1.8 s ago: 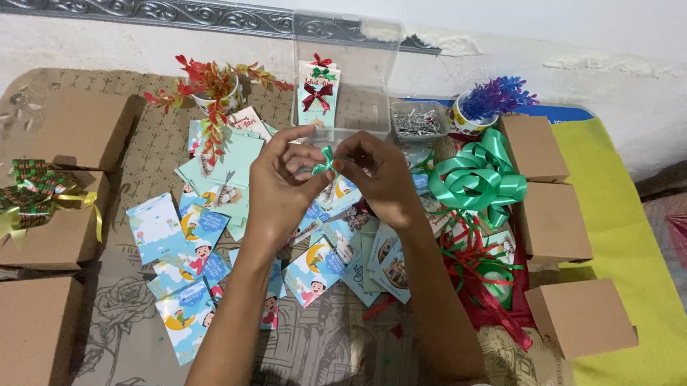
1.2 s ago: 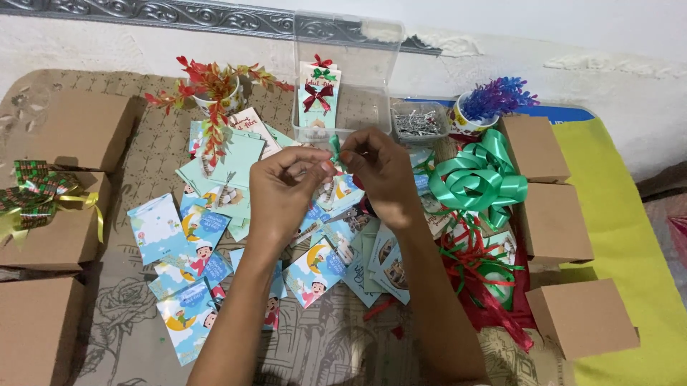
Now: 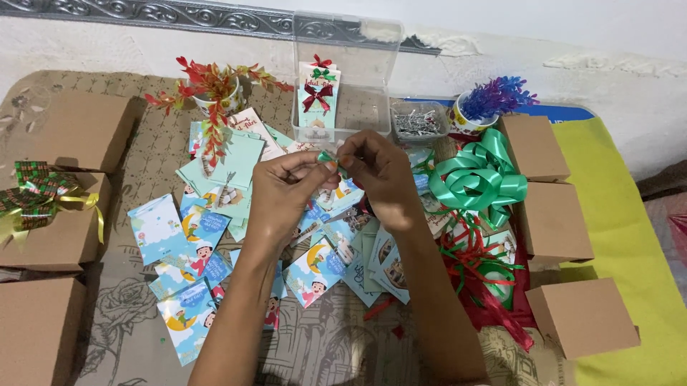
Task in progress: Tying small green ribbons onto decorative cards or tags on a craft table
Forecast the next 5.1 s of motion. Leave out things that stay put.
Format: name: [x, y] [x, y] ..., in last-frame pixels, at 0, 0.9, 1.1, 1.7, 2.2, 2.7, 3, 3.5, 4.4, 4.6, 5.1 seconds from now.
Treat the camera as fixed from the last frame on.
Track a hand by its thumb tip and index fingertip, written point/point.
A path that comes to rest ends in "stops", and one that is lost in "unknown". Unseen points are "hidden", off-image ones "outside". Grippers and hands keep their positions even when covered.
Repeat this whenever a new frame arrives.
small green ribbon bow: [327, 160] [320, 163] [297, 158] [325, 194] [319, 197] [325, 193] [326, 194] [322, 157] [312, 145] stops
left hand: [332, 167]/[333, 162] [319, 165]/[327, 161] [299, 165]/[302, 152] [314, 199]/[322, 197] [301, 186]/[305, 176] [319, 205]/[320, 200] [320, 203]/[322, 202] [326, 168]/[321, 159] [316, 159]/[308, 146] [316, 160]/[309, 147] [313, 162]/[293, 132]
right hand: [342, 155]/[339, 158] [324, 178]/[326, 152] [334, 172]/[340, 152] [365, 151]/[365, 143] [420, 117]/[417, 118] [423, 117]/[421, 122] [438, 107]/[435, 113] [426, 102]/[417, 78] [325, 155]/[323, 152] stops

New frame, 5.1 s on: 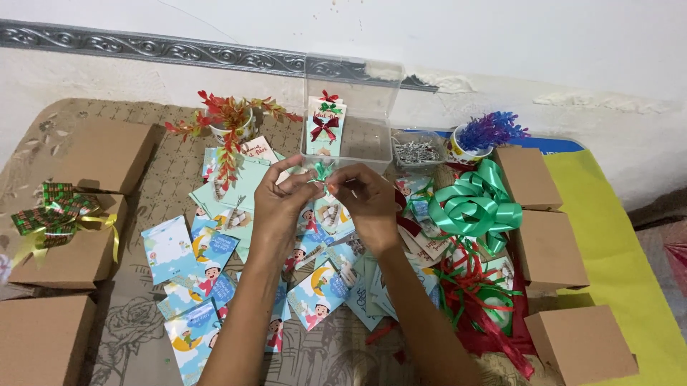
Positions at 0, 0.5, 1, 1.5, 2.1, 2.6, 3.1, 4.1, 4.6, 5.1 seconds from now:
small green ribbon bow: [322, 174] [328, 177] [328, 178] [330, 182] [335, 198] [339, 209] [334, 209] [326, 207] stops
left hand: [320, 188]/[302, 161] [324, 188]/[306, 166] [323, 186]/[318, 179] [324, 187]/[316, 167] [327, 203]/[320, 172] [332, 215]/[331, 180] [331, 220]/[333, 187] [329, 215]/[326, 177] stops
right hand: [327, 183]/[329, 177] [334, 181]/[346, 169] [333, 185]/[346, 168] [333, 191]/[347, 169] [337, 200]/[341, 175] [336, 192]/[333, 192] [332, 206]/[332, 201] [330, 195]/[330, 195] stops

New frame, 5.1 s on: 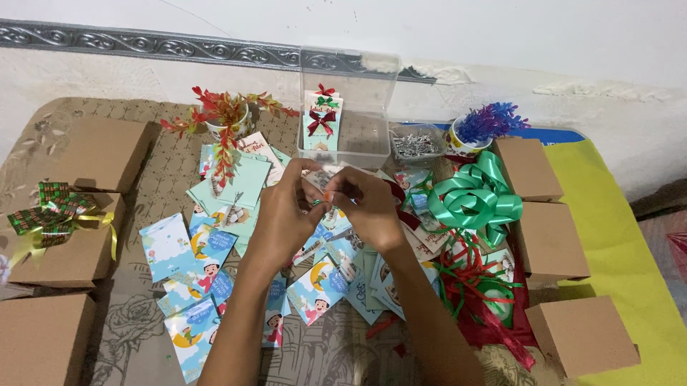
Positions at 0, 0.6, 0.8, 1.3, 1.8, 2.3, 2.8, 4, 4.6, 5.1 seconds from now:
small green ribbon bow: [323, 204] [327, 197] [336, 196] [332, 206] [342, 204] [336, 199] [342, 200] [343, 211] [341, 212] [332, 205]
blue cartoon envelope with rounded flap: hidden hidden [304, 208] [302, 205] [332, 192] [329, 196] [341, 194] [342, 196] [338, 213] [333, 216]
left hand: [324, 210]/[319, 169] [339, 203]/[335, 160] [322, 194]/[297, 159] [299, 207]/[287, 199] [317, 188]/[315, 194] [317, 177]/[318, 178] [343, 189]/[343, 179] [321, 188]/[339, 190] [333, 197]/[335, 191] [327, 187]/[333, 184]
right hand: [329, 193]/[326, 190] [338, 183]/[347, 175] [341, 180]/[351, 172] [337, 192]/[340, 180] [344, 186]/[347, 171] [343, 187]/[351, 167] [352, 185]/[366, 165] [351, 197]/[365, 172] [355, 182]/[362, 173] [343, 189]/[339, 192]

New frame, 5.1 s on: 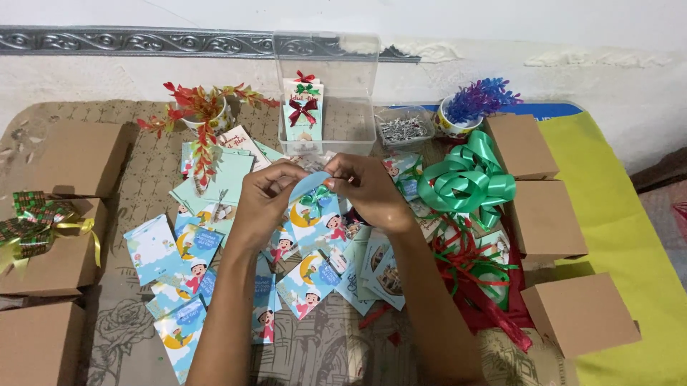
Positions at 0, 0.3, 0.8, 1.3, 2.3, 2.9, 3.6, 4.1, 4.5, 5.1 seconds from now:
small green ribbon bow: [315, 197] [310, 199] [307, 201] [303, 201] [299, 189] [301, 174] [303, 175] [303, 174] [302, 174] [308, 171]
blue cartoon envelope with rounded flap: [316, 209] [311, 211] [308, 213] [301, 215] [302, 203] [307, 198] stops
left hand: [306, 180]/[311, 176] [295, 181]/[303, 167] [298, 198]/[299, 187] [292, 194]/[295, 187] [276, 178]/[291, 174] [296, 185]/[296, 172] stops
right hand: [325, 180]/[321, 183] [322, 177]/[324, 186] [319, 179]/[314, 179] [308, 199]/[296, 192] [308, 187]/[302, 178] [310, 170]/[306, 171] [315, 170]/[307, 167] [314, 170]/[306, 165] [312, 170]/[306, 168] [311, 175]/[317, 144]

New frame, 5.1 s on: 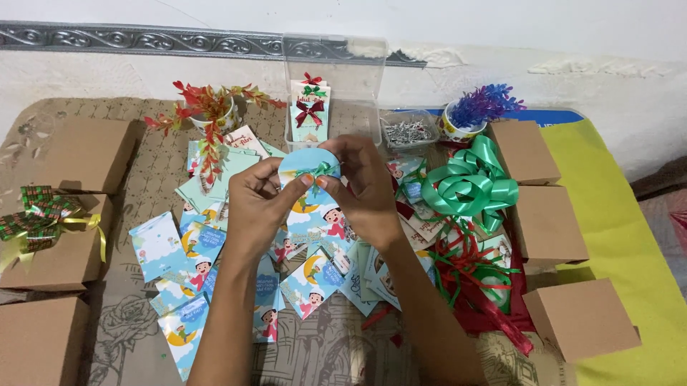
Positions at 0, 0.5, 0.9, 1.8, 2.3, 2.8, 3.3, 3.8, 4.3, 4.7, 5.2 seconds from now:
blue cartoon envelope with rounded flap: [313, 197] [309, 192] [310, 191] [306, 181] [306, 181] [300, 185] stops
left hand: [307, 180]/[305, 171] [305, 171]/[303, 161] [307, 175]/[303, 160] [303, 173]/[301, 162] [309, 175]/[306, 163] [302, 173]/[298, 161] [299, 173]/[300, 159] [301, 174]/[300, 159] [297, 174]/[296, 157] [298, 176]/[303, 159] [300, 176]/[303, 161]
right hand: [320, 175]/[328, 145] [324, 169]/[334, 141] [319, 172]/[311, 160] [324, 173]/[318, 167] [321, 171]/[319, 169] [314, 177]/[309, 176] [307, 182]/[303, 179] [311, 179]/[308, 175] [313, 180]/[306, 175] [314, 178]/[310, 173] [320, 176]/[312, 173]

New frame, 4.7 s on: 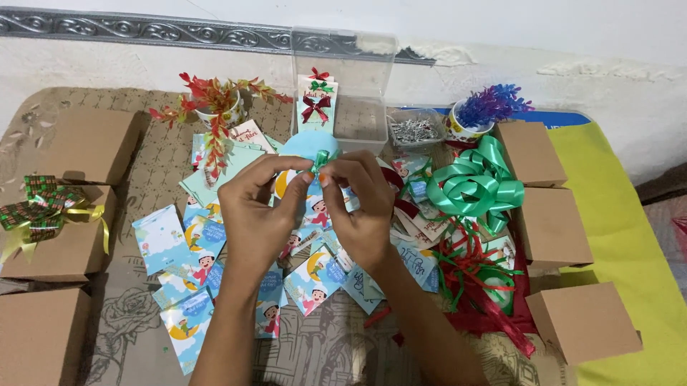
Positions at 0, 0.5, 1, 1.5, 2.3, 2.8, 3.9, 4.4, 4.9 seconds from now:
blue cartoon envelope with rounded flap: [311, 184] [311, 184] [310, 185] [311, 188] [313, 189] [314, 189] [324, 189] [322, 194] [323, 198]
left hand: [307, 172]/[313, 155] [309, 173]/[312, 157] [308, 175]/[309, 158] [312, 181]/[318, 162] [309, 177]/[305, 164] [312, 175]/[310, 168] [321, 173]/[321, 169] [325, 178]/[323, 168] [323, 176]/[320, 161]
right hand: [324, 174]/[320, 169] [330, 173]/[322, 169] [332, 173]/[328, 163] [333, 172]/[326, 156] [330, 173]/[330, 166] [330, 174]/[333, 168] [339, 169]/[338, 163] stops

